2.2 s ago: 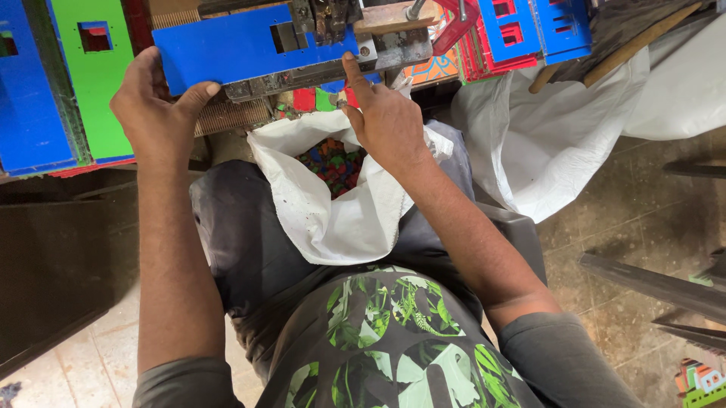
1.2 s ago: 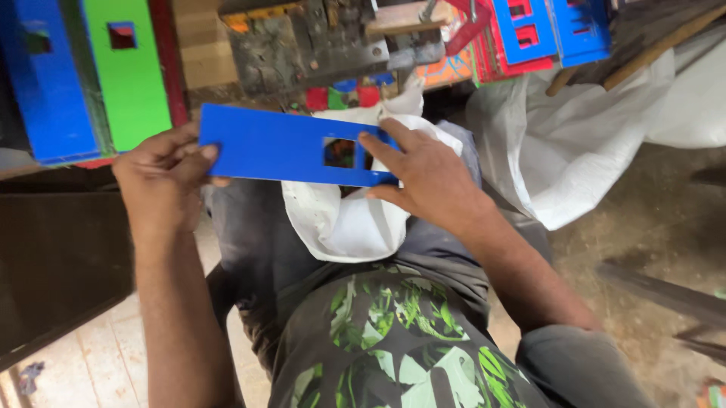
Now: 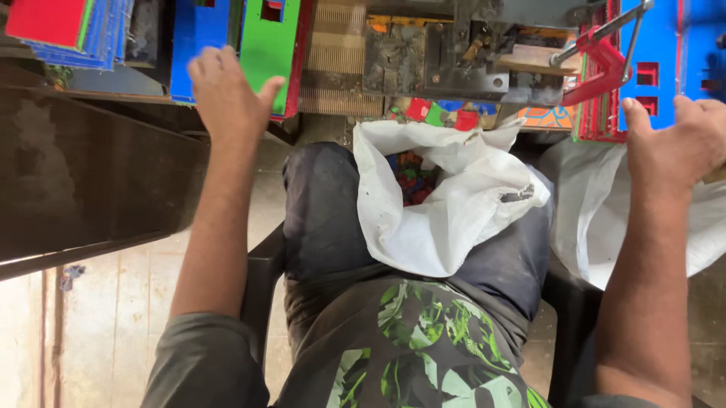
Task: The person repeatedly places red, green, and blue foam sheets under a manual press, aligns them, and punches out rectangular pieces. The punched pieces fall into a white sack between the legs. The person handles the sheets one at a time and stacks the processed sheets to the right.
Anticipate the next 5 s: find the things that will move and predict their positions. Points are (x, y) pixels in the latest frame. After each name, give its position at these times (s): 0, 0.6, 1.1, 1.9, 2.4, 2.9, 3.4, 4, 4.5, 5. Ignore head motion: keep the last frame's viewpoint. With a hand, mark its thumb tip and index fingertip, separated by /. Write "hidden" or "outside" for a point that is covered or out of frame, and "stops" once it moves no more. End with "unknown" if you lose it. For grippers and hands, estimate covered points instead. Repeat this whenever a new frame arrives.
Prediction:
blue foam sheet: (706, 54) (710, 82) stops
green foam sheet: (270, 48) (292, 54) (368, 53) (409, 43) (403, 39) (403, 42) (402, 41) (401, 43) (401, 44) (401, 113)
left hand: (277, 79)/(228, 56) (268, 118)/(227, 75) (307, 88)/(305, 34) (354, 76)/(343, 30) (366, 69)/(331, 46) (365, 71)/(323, 48) (363, 71)/(323, 44) (356, 62)/(328, 39) (323, 45)/(333, 42) (317, 100)/(325, 84)
right hand: (633, 122)/(672, 112) (526, 148)/(548, 118) (422, 116)/(432, 79) (463, 117)/(478, 72) (461, 116)/(478, 68) (460, 119)/(480, 69) (457, 119)/(481, 68) (457, 117)/(479, 70) (456, 114)/(475, 72) (456, 187)/(503, 112)

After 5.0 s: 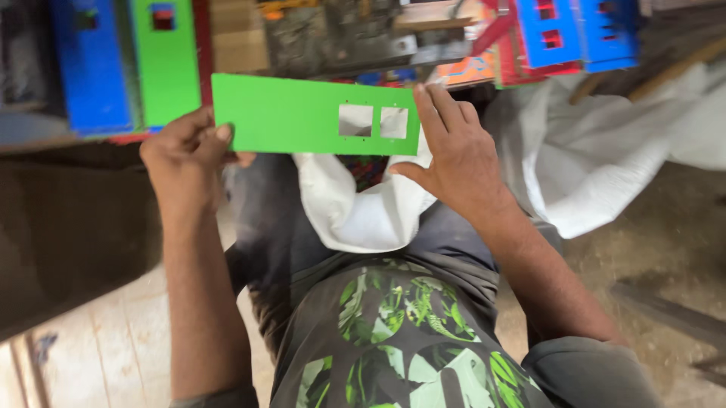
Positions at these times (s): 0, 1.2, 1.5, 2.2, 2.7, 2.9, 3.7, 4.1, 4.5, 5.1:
green foam sheet: (315, 116) hidden hidden (598, 15) stops
green foam sheet: (168, 59) (168, 59) (119, 89) (205, 86) (245, 52) (267, 46) (270, 53) (269, 49) stops
left hand: (229, 122)/(233, 104) (175, 106)/(102, 89) (202, 101)/(137, 91) (217, 128)/(186, 75) (233, 95)/(219, 48) (264, 89)/(255, 57) (277, 83)/(209, 40) (277, 81)/(206, 38) (278, 81)/(208, 38) (270, 75)/(207, 34)

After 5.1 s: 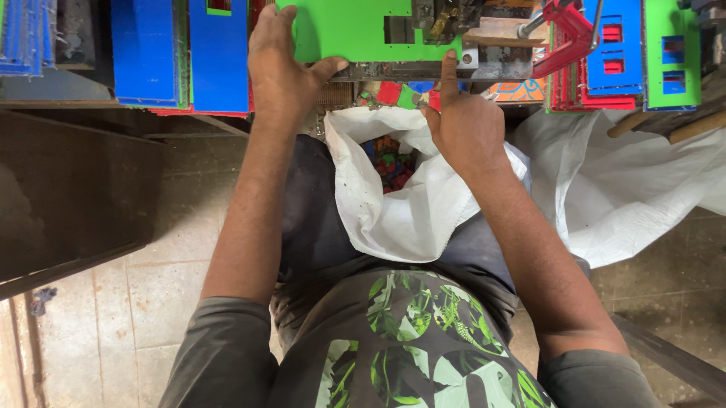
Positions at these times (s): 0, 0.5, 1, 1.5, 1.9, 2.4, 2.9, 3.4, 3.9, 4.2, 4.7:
green foam sheet: (369, 31) (368, 33) (347, 111) (586, 182) (654, 88) (694, 62) (678, 60) stops
blue foam sheet: (219, 54) (219, 54) (219, 54) (219, 54) (266, 14) (348, 63) (409, 43) (373, 43) (383, 51) (395, 46) (366, 46)
left hand: (337, 60)/(288, 10) (283, 28)/(296, 28) (260, 94)/(270, 93) (274, 60)/(224, 31) (229, 86)/(173, 60) (246, 142)/(199, 99) (281, 95)/(277, 42) (286, 80)/(254, 21) (314, 72)/(275, 19) (323, 71)/(285, 20) (324, 72)/(284, 22)
right hand: (423, 113)/(456, 52) (424, 106)/(451, 56) (416, 159)/(428, 99) (583, 258)/(629, 210) (610, 169)/(654, 160) (653, 96)/(717, 76) (413, 121)/(416, 74) (404, 125)/(414, 66) (421, 115)/(438, 59) (430, 120)/(450, 60) (425, 121)/(451, 57)

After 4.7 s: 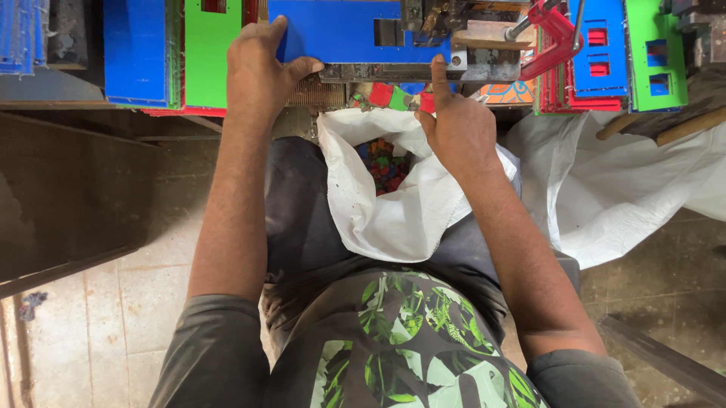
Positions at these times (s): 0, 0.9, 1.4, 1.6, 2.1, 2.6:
blue foam sheet: (358, 32) (361, 31) (361, 31) (361, 31) (360, 39) (325, 121)
left hand: (319, 68)/(279, 18) (320, 67)/(280, 17) (320, 67)/(278, 17) (316, 64)/(275, 15) (282, 40)/(271, 10) (234, 116)/(220, 78)
right hand: (419, 117)/(444, 53) (419, 117)/(446, 54) (418, 114)/(443, 54) (418, 114)/(443, 54) (417, 117)/(439, 62) (389, 172)/(416, 82)

